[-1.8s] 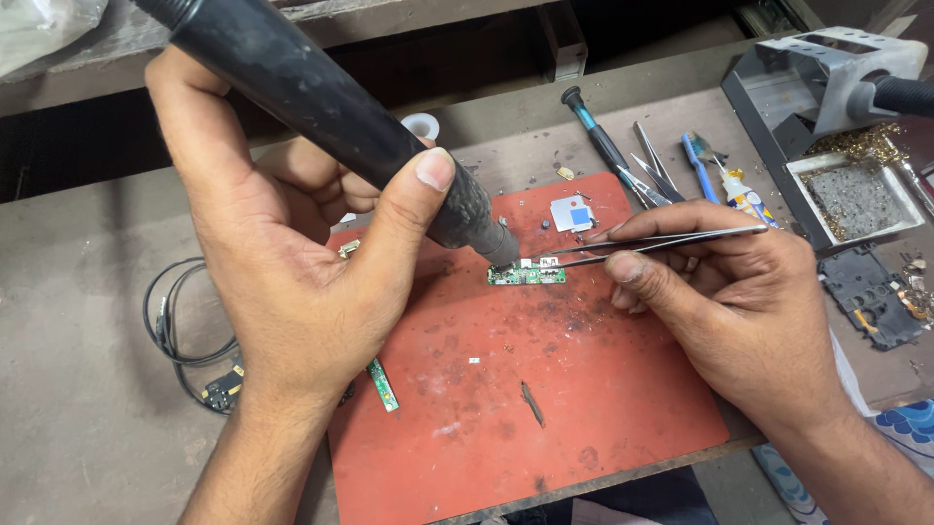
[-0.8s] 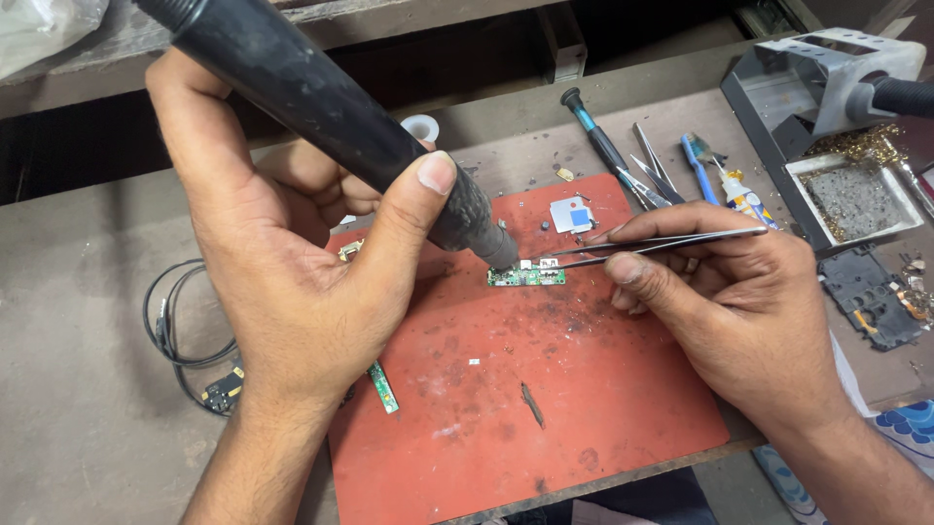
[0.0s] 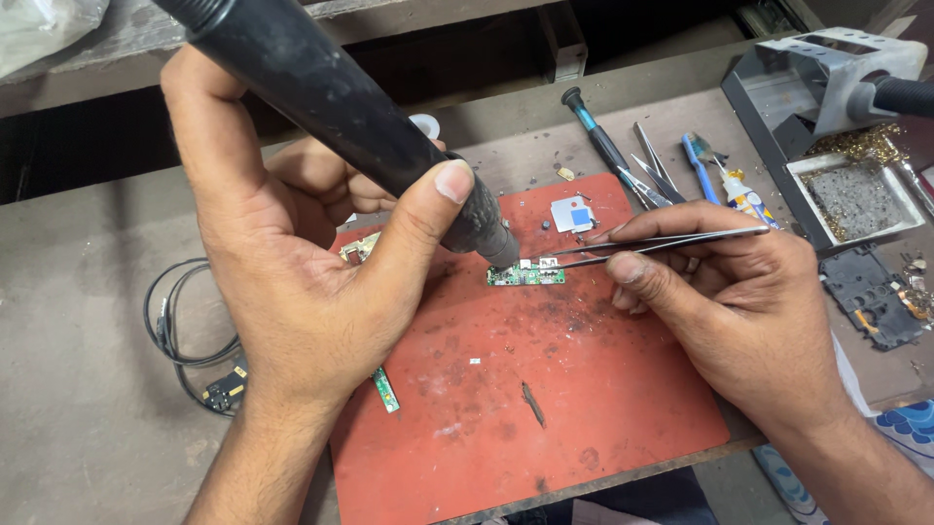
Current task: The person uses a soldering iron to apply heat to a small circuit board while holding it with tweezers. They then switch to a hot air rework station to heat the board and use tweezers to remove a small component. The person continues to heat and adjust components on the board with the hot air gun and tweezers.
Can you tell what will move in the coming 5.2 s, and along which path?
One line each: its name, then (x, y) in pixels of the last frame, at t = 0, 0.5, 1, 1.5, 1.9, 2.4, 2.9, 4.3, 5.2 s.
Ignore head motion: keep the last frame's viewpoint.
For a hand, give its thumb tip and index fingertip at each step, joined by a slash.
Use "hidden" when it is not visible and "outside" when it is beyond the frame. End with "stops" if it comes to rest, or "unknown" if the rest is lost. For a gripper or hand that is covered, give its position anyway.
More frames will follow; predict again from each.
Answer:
black hot air gun: (358, 124) (353, 123) (354, 123) (349, 122) (349, 122) (350, 122) (349, 124) (344, 125) (337, 122)
metal tweezers: (654, 244) (651, 245) (652, 245) (652, 245) (650, 248) (649, 247) (657, 247) (698, 232) (672, 247)
small silver connector component: (525, 262) (525, 262) (525, 262) (525, 262) (525, 262) (525, 262) (527, 261) (624, 247) hidden
left hand: (446, 162)/(269, 31) (447, 163)/(276, 41) (447, 165)/(271, 42) (447, 160)/(265, 35) (442, 162)/(263, 34) (443, 163)/(263, 37) (442, 164)/(265, 38) (442, 159)/(267, 48) (428, 163)/(250, 41)
right hand: (625, 266)/(622, 236) (622, 267)/(619, 238) (621, 265)/(618, 240) (621, 266)/(618, 240) (621, 268)/(618, 240) (620, 268)/(618, 242) (629, 263)/(623, 237) (656, 242)/(657, 215) (637, 267)/(634, 236)

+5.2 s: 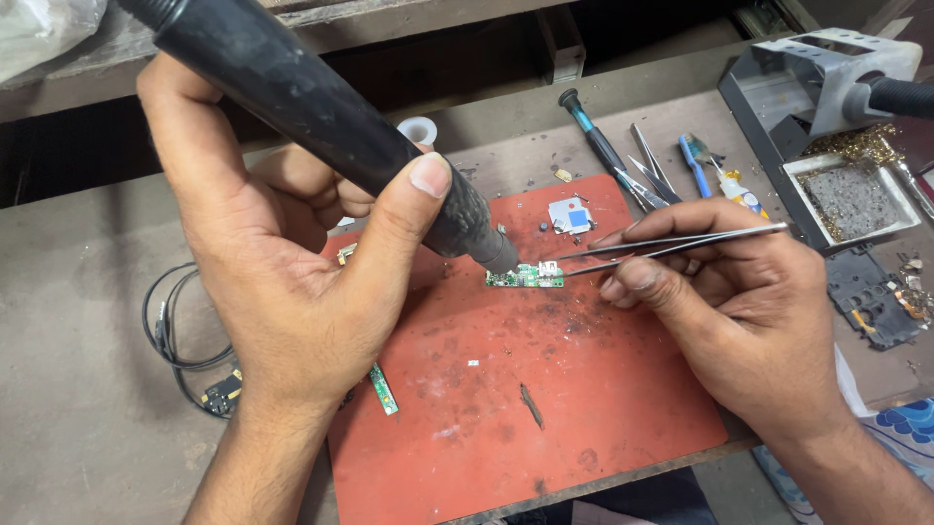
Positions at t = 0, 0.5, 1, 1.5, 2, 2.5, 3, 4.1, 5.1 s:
black hot air gun: (333, 122) (347, 127) (351, 128) (351, 127) (351, 127) (351, 127) (350, 128) (346, 126) (342, 127)
metal tweezers: (670, 246) (650, 259) (649, 265) (647, 266) (645, 269) (645, 269) (646, 270) (717, 225) (693, 240)
left hand: (425, 163)/(245, 41) (437, 166)/(266, 44) (439, 168)/(261, 32) (442, 159)/(262, 27) (438, 166)/(263, 34) (439, 168)/(266, 37) (435, 171)/(267, 42) (434, 164)/(258, 35) (431, 163)/(251, 36)
right hand: (635, 266)/(632, 235) (621, 281)/(621, 254) (619, 287)/(620, 260) (620, 284)/(617, 262) (616, 288)/(615, 265) (617, 287)/(615, 266) (617, 288)/(615, 266) (676, 230)/(687, 213) (652, 249)/(660, 223)

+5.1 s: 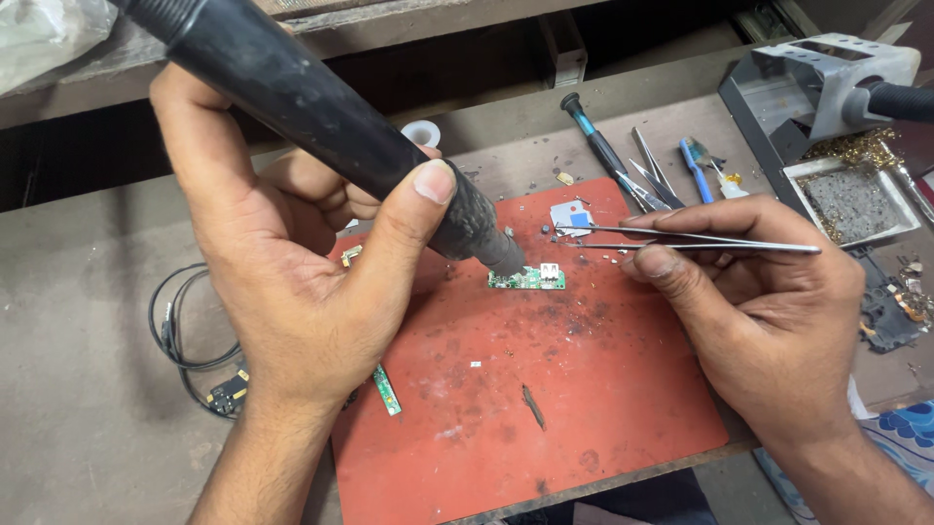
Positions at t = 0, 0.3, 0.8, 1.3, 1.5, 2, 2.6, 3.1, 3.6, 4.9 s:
black hot air gun: (340, 131) (343, 131) (364, 134) (361, 136) (362, 136) (363, 135) (371, 138) (399, 154) (372, 147) (382, 144)
left hand: (428, 166)/(249, 42) (434, 165)/(261, 59) (455, 173)/(294, 64) (451, 175)/(284, 57) (450, 178)/(283, 55) (451, 175)/(281, 52) (460, 177)/(302, 68) (489, 190)/(343, 97) (470, 188)/(313, 85) (468, 188)/(320, 93)
right hand: (649, 251)/(657, 225) (646, 260)/(661, 223) (661, 254)/(700, 197) (655, 256)/(688, 196) (653, 256)/(686, 193) (648, 259)/(678, 199) (643, 262)/(664, 226) stops

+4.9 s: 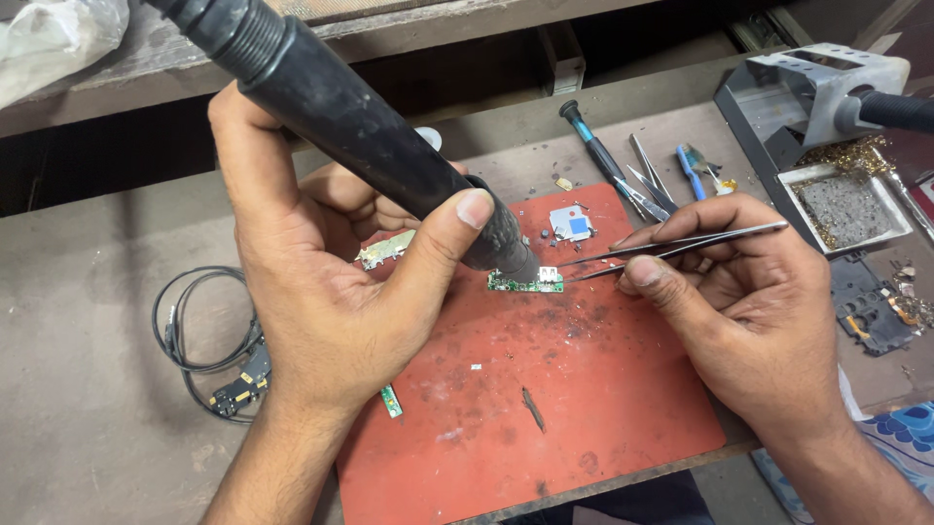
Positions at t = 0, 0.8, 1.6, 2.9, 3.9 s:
black hot air gun: (384, 152) (383, 155) (385, 156) (398, 165) (389, 166)
left hand: (469, 194)/(323, 102) (475, 194)/(325, 88) (479, 195)/(330, 96) (486, 202)/(339, 108) (478, 206)/(331, 111)

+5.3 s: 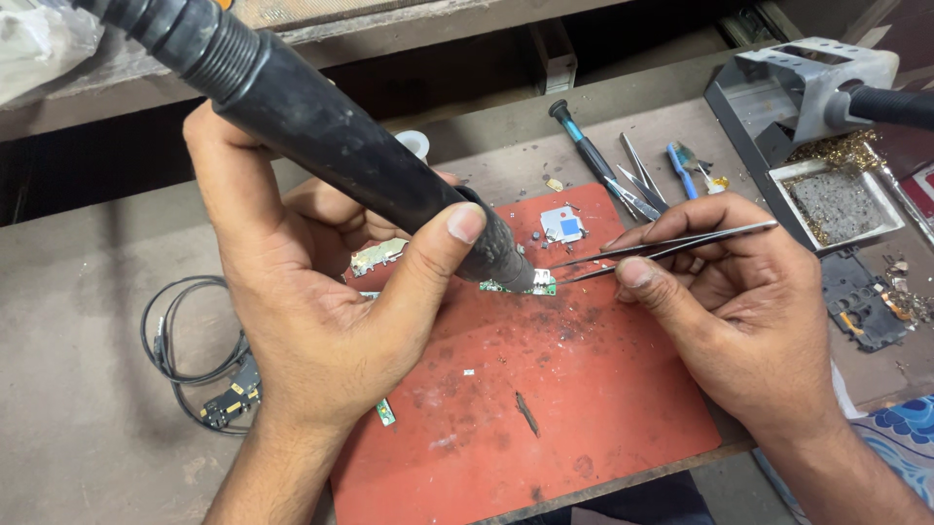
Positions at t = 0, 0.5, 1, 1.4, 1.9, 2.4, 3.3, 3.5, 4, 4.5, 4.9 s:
black hot air gun: (368, 166) (369, 164) (365, 163) (370, 166) (383, 176) (389, 179) (388, 179) (390, 180) (390, 186) (390, 182) (360, 172)
left hand: (460, 206)/(307, 114) (463, 198)/(304, 107) (456, 194)/(301, 102) (462, 200)/(306, 106) (473, 211)/(316, 109) (478, 220)/(332, 117) (481, 220)/(329, 122) (484, 220)/(332, 121) (480, 224)/(326, 119) (479, 224)/(328, 122) (464, 207)/(298, 116)

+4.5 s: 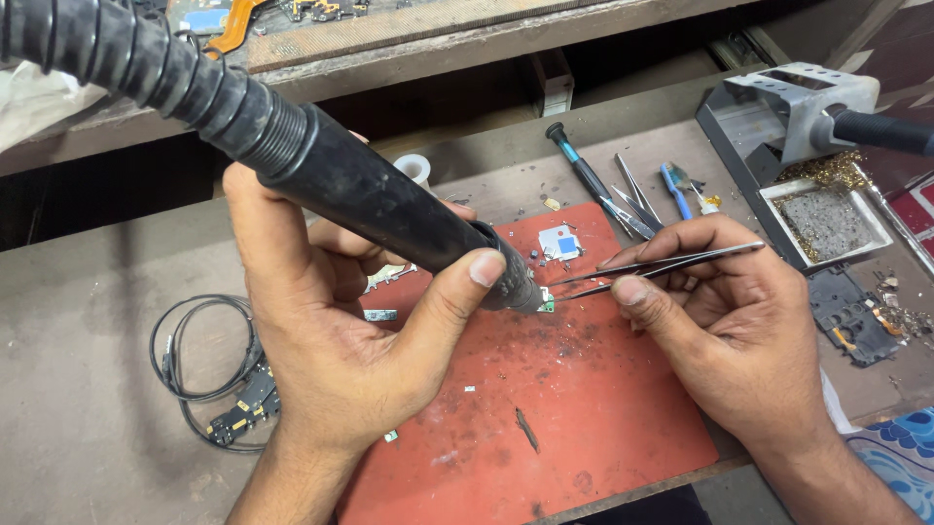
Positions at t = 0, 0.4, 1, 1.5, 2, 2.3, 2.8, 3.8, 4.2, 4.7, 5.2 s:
black hot air gun: (395, 211) (368, 203) (368, 201) (369, 199) (364, 201) (387, 217) (402, 228) (414, 223) stops
left hand: (479, 249)/(338, 157) (465, 234)/(311, 153) (458, 227)/(308, 150) (459, 224)/(309, 146) (460, 227)/(308, 148) (476, 254)/(324, 161) (484, 264)/(340, 166) (503, 265)/(349, 155) (503, 266)/(353, 145) stops

